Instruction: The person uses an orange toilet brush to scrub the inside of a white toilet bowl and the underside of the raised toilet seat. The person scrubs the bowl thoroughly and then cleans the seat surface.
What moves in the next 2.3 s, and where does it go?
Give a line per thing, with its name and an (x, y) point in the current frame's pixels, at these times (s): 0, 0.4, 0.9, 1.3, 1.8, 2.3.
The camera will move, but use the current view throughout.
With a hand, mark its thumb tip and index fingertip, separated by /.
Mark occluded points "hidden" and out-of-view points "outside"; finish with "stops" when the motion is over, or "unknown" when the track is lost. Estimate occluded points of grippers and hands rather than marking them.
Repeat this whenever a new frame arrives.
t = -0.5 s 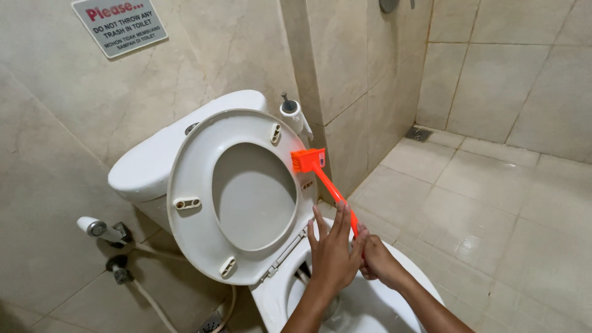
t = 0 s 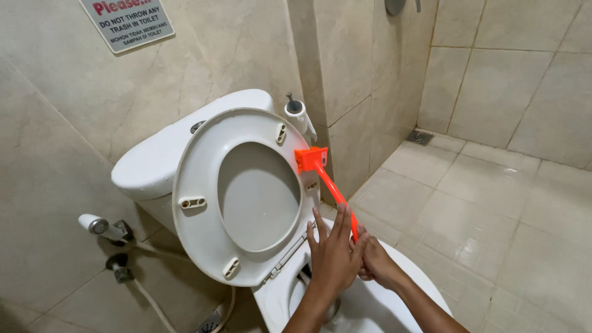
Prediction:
orange toilet brush: (329, 183) (324, 173) (327, 185) (324, 171) (324, 181) (331, 193)
right hand: (363, 225)/(357, 253) (358, 215)/(349, 241) (363, 227)/(356, 256) (358, 215)/(346, 241) (360, 224)/(354, 251) (364, 235)/(357, 261)

